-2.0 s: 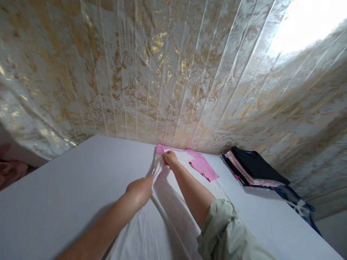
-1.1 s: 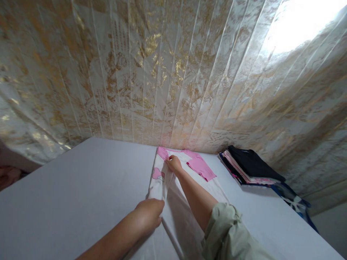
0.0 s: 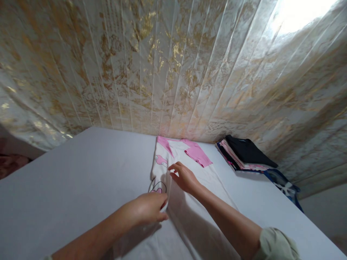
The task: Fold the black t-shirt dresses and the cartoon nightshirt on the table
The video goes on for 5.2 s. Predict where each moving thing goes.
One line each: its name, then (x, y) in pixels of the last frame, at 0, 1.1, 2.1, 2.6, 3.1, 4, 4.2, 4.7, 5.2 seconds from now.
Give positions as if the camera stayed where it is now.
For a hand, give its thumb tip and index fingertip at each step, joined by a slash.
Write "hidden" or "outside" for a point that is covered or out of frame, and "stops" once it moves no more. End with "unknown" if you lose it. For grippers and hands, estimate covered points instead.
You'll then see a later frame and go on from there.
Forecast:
white and pink cartoon nightshirt: (180, 194) (201, 218) (192, 210) (188, 204) (189, 208) (186, 207) (186, 206) (187, 206) (187, 203)
left hand: (164, 218)/(164, 213) (183, 259)/(172, 254) outside outside (168, 244)/(165, 215) (165, 250)/(168, 220) (166, 250)/(168, 220) (164, 220)/(162, 198) (165, 233)/(166, 206)
right hand: (172, 174)/(168, 171) outside (181, 169)/(180, 170) (177, 163)/(175, 163) (158, 176)/(156, 170) (151, 162)/(155, 152) (152, 159)/(156, 151) (152, 165)/(156, 155) (156, 170)/(156, 161)

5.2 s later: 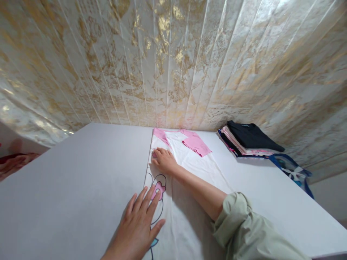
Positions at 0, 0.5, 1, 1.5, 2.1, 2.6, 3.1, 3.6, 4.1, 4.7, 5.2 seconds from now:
white and pink cartoon nightshirt: (183, 189) (183, 187) (185, 181) (185, 183) (184, 181) (185, 179) (179, 179) (176, 180) (177, 180) (179, 182) (173, 183)
left hand: (160, 216)/(161, 193) (166, 164)/(162, 154) (169, 162)/(164, 151) (169, 162)/(164, 150) (169, 162)/(165, 151) (170, 162)/(167, 152) (170, 162)/(167, 152) (170, 162)/(169, 153) (168, 153)/(172, 149) (173, 152)/(176, 152) (170, 151)/(175, 152)
right hand: (152, 160)/(152, 151) (213, 167)/(209, 160) (223, 173)/(219, 167) (210, 151)/(211, 153) (208, 150)/(210, 151) (202, 148)/(202, 147) (178, 146)/(178, 146) (176, 154)/(173, 155) (199, 170)/(195, 168) (232, 198)/(234, 201) (187, 254)/(176, 241)

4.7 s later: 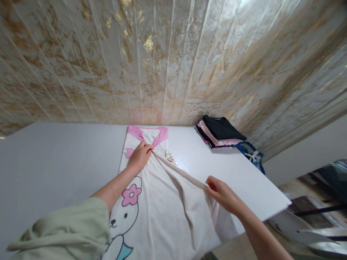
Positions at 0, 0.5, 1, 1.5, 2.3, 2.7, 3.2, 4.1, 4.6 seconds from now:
white and pink cartoon nightshirt: (157, 182) (151, 184) stops
left hand: (150, 150)/(154, 150) (148, 150)/(153, 151) (150, 149)/(150, 149) (147, 148)/(149, 146) (163, 160)/(162, 152) (162, 161)/(162, 153) (160, 159)/(160, 153) (155, 156)/(154, 149) (156, 158)/(154, 149)
right hand: (207, 188)/(209, 191) (164, 257)/(153, 246) outside/(159, 259) (170, 229)/(162, 220) (172, 151)/(171, 153) (164, 132)/(166, 134) (160, 129)/(162, 130) (159, 134)/(159, 130) (152, 138)/(155, 131)

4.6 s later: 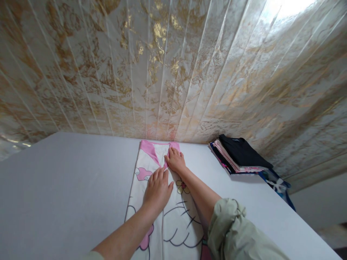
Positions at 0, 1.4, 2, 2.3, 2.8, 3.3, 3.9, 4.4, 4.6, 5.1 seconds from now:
white and pink cartoon nightshirt: (163, 213) (163, 220) (162, 219) (162, 219) (161, 219) (162, 219) (162, 220) (161, 215) (162, 216) (163, 222)
left hand: (170, 182)/(168, 170) (164, 182)/(163, 184) (165, 182)/(164, 183) (166, 182)/(166, 181) (165, 181)/(165, 183) (163, 179)/(162, 180) (165, 179)/(167, 177) (179, 174)/(178, 164) (179, 178)/(177, 166) (169, 250)/(174, 219)
right hand: (165, 155)/(169, 148) (177, 202)/(176, 186) (177, 203)/(177, 185) (177, 202)/(176, 186) (177, 202)/(177, 185) (177, 202)/(177, 185) (182, 201)/(185, 188) (189, 197)/(189, 195) (189, 198)/(189, 196) (193, 194)/(192, 191)

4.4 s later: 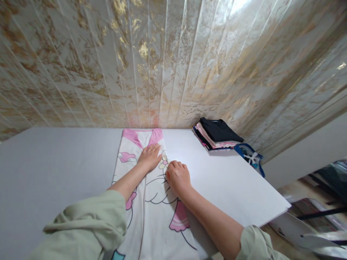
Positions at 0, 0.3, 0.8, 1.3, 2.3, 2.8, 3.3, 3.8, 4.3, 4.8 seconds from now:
white and pink cartoon nightshirt: (145, 189) (145, 190) (145, 192) (142, 194) (144, 192) (145, 199) (143, 201) (142, 206) (144, 204) (143, 203)
left hand: (161, 155)/(160, 147) (160, 158)/(159, 149) (149, 209)/(154, 189) (141, 256)/(153, 222) (134, 226)/(136, 201) outside/(138, 240) outside outside outside outside

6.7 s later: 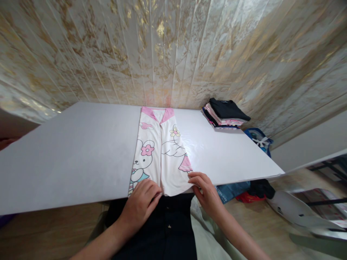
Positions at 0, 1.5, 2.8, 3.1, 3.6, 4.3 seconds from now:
left hand: (159, 194)/(160, 196) (158, 192)/(163, 191) (155, 161)/(158, 162) (158, 143)/(157, 145) (159, 143)/(159, 145) (162, 141)/(160, 143)
right hand: (197, 186)/(189, 184) (199, 192)/(188, 185) (175, 167)/(168, 165) (158, 169)/(158, 155) stops

